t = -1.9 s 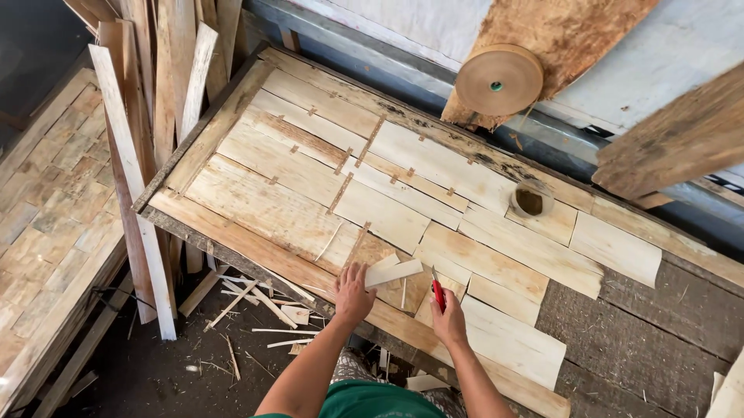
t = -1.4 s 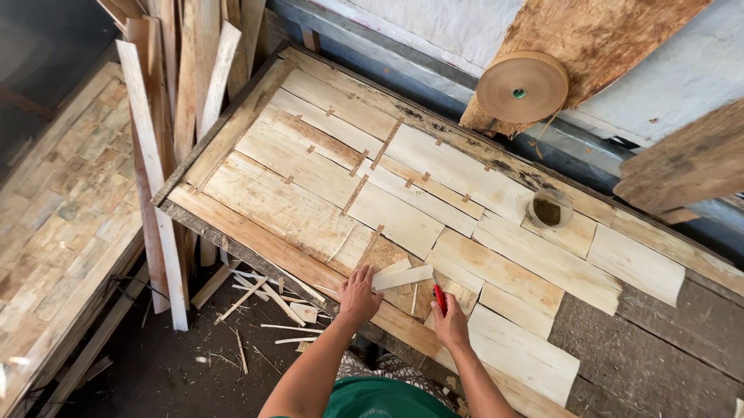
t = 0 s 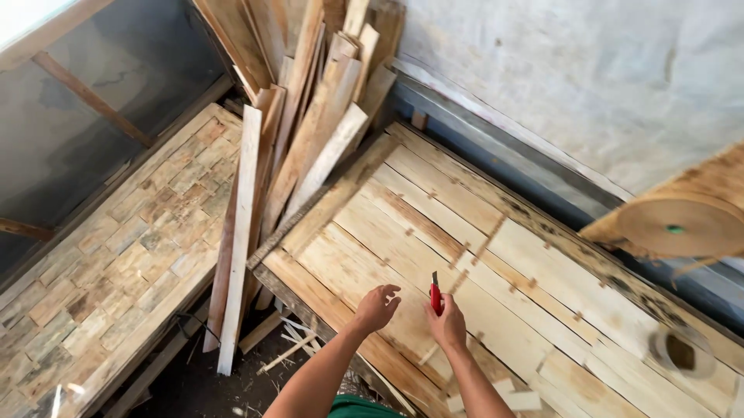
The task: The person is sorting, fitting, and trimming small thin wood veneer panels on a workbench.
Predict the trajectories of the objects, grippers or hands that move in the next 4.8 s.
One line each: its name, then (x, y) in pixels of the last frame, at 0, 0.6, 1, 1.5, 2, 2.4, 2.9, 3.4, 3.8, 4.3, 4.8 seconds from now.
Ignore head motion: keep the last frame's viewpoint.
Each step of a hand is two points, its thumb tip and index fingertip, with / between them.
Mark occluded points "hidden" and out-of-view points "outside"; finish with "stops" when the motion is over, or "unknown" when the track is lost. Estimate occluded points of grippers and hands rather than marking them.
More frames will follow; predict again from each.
red utility knife: (436, 296) (398, 262) (379, 261) stops
long white veneer strip: (241, 238) (241, 238) (241, 238) (241, 238) (241, 238) (241, 238) (257, 209) (267, 182) (282, 188) (291, 179) (277, 201)
long reddish-brown veneer strip: (226, 244) (226, 244) (226, 244) (226, 244) (226, 244) (226, 244) (226, 244) (241, 211) (258, 196) (261, 188) (263, 186)
left hand: (399, 299)/(398, 290) (341, 241)/(339, 233) (337, 252)/(322, 218) (330, 242)/(314, 210) (333, 238)/(317, 208) (336, 247)/(322, 218) (290, 181)/(271, 168) (276, 174)/(257, 162) (274, 177)/(263, 169) (283, 163)/(280, 155) (294, 155)/(292, 146)
right hand: (424, 303)/(438, 298) (392, 257)/(407, 248) (362, 250)/(372, 230) (351, 252)/(359, 225) (354, 249)/(364, 222) (358, 251)/(369, 234) (298, 178)/(306, 171) (296, 179)/(304, 176) (296, 179)/(303, 177) (292, 157)/(314, 146) (296, 155)/(314, 149)

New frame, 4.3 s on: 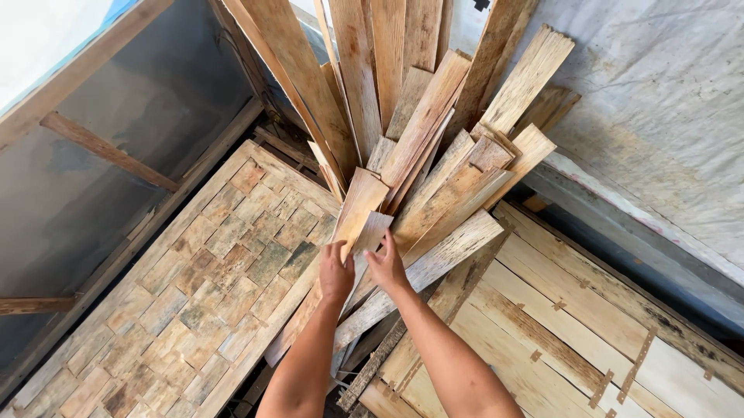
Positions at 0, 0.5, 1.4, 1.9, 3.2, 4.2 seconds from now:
long pale veneer strip: hidden (373, 251) (418, 292) (470, 283) outside outside
long white veneer strip: (357, 267) (344, 298) (320, 354) stops
long reddish-brown veneer strip: (320, 279) (326, 283) (319, 306) stops
left hand: (351, 253)/(345, 242) (368, 249)/(366, 237) (403, 327)/(386, 295) (461, 314)/(444, 265) (527, 405)/(547, 371) outside/(553, 402)
right hand: (365, 250)/(387, 229) (370, 248)/(387, 231) (498, 243)/(487, 254) (470, 295)/(459, 279) outside outside

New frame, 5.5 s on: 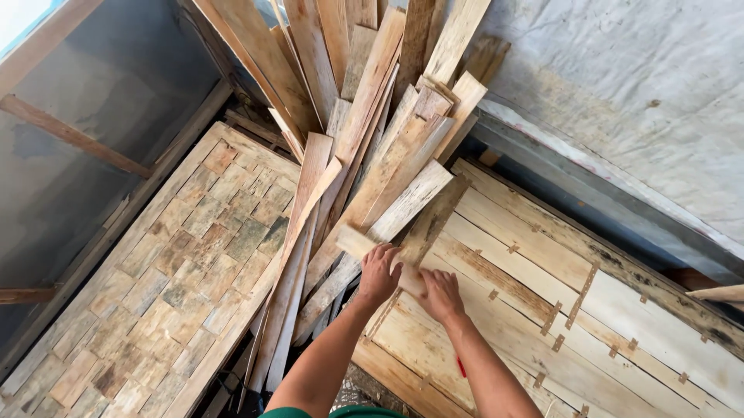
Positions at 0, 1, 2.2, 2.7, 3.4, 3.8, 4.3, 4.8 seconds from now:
long pale veneer strip: (488, 332) (511, 347) stops
long tan veneer strip: hidden (400, 192) (397, 203) (436, 210) (558, 265) (585, 299) (573, 363) (530, 367)
left hand: (400, 264)/(399, 247) (379, 217)/(374, 218) (377, 223)/(373, 223) (386, 244)/(371, 222) (472, 271)/(482, 252) (477, 289)/(483, 262) (471, 322)/(493, 291) (458, 342)/(474, 315)
right hand: (421, 296)/(421, 266) (430, 223)/(441, 213) (400, 218)/(409, 218) (445, 207)/(438, 213) (505, 265)/(506, 260) (590, 306)/(584, 309) (631, 399)/(624, 397) (585, 415)/(583, 411)

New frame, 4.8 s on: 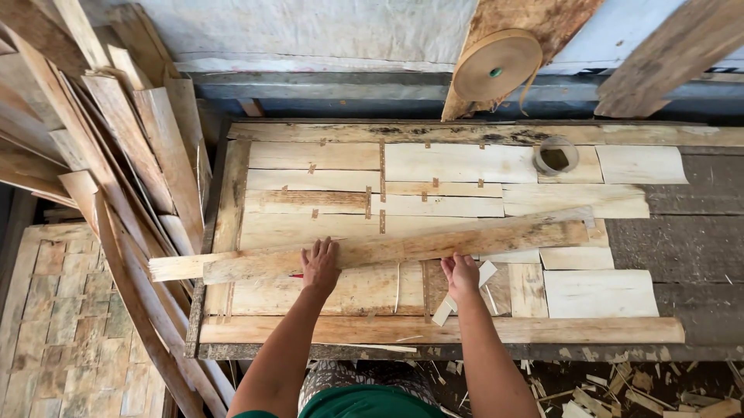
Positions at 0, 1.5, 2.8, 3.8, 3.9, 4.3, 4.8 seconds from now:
long pale veneer strip: (372, 242) (422, 251) (525, 246) (538, 232) (537, 230) (550, 229) (550, 229)
long tan veneer strip: (401, 248) (452, 257) (554, 252) (565, 242) stops
left hand: (339, 270)/(335, 242) (395, 278)/(393, 249) (495, 274)/(491, 246) (516, 256)/(516, 228) (528, 259)/(526, 227) (589, 266)/(580, 237) (593, 260)/(583, 232)
right hand: (459, 252)/(456, 250) (472, 281)/(495, 266) (549, 306)/(563, 280) (563, 299)/(567, 283) (571, 291)/(570, 278) (653, 272)/(656, 261) (646, 285)/(655, 262)

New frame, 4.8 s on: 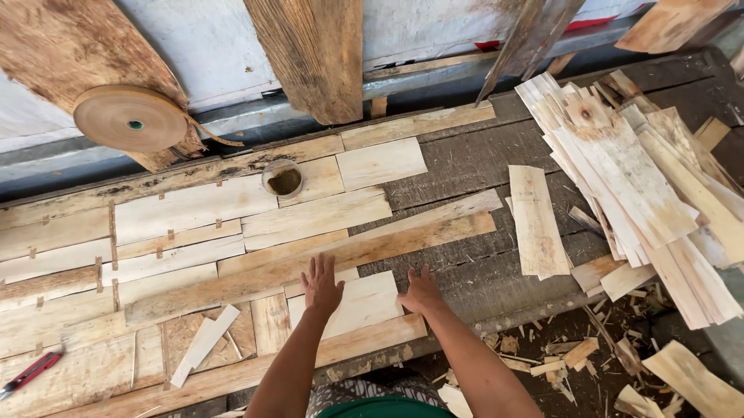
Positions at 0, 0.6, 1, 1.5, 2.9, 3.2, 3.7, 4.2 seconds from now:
left hand: (343, 282)/(331, 255) (343, 280)/(332, 252) (346, 279)/(336, 250) (399, 253)/(387, 230) (411, 191)/(397, 177) (409, 190)/(396, 177) (406, 181)/(393, 171) (406, 183)/(393, 171)
right hand: (398, 295)/(414, 267) (393, 292)/(413, 267) (398, 289)/(415, 267) (419, 282)/(420, 260) (432, 137)/(428, 117) (429, 136)/(423, 114) (429, 139)/(423, 119) (434, 131)/(430, 118)

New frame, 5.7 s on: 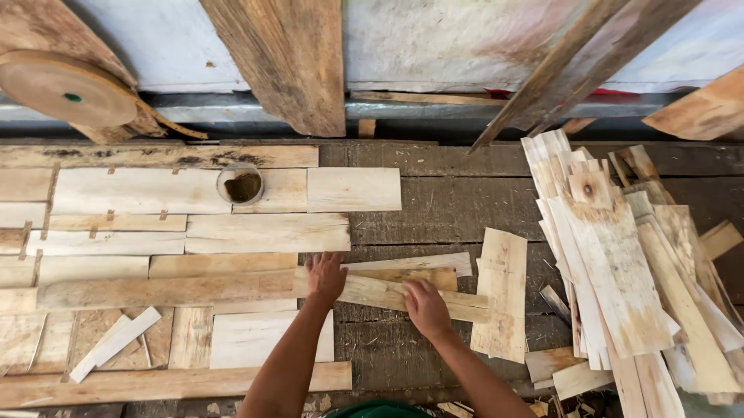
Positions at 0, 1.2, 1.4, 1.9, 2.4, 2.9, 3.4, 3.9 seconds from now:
long pale veneer strip: (227, 275) (243, 251) (249, 239) (264, 208) (274, 178) (286, 171) (303, 167) (311, 165)
left hand: (346, 270)/(342, 258) (345, 249)/(329, 220) (340, 249)/(329, 214) (336, 218)/(335, 185) (348, 181)/(348, 150) (362, 174)/(362, 144) (380, 170)/(380, 140) (405, 169)/(407, 140)
right hand: (406, 291)/(405, 282) (405, 245)/(405, 216) (406, 245)/(408, 213) (415, 215)/(418, 185) (422, 178)/(424, 146) (430, 170)/(433, 141) (432, 167)/(439, 140) (418, 169)/(418, 139)

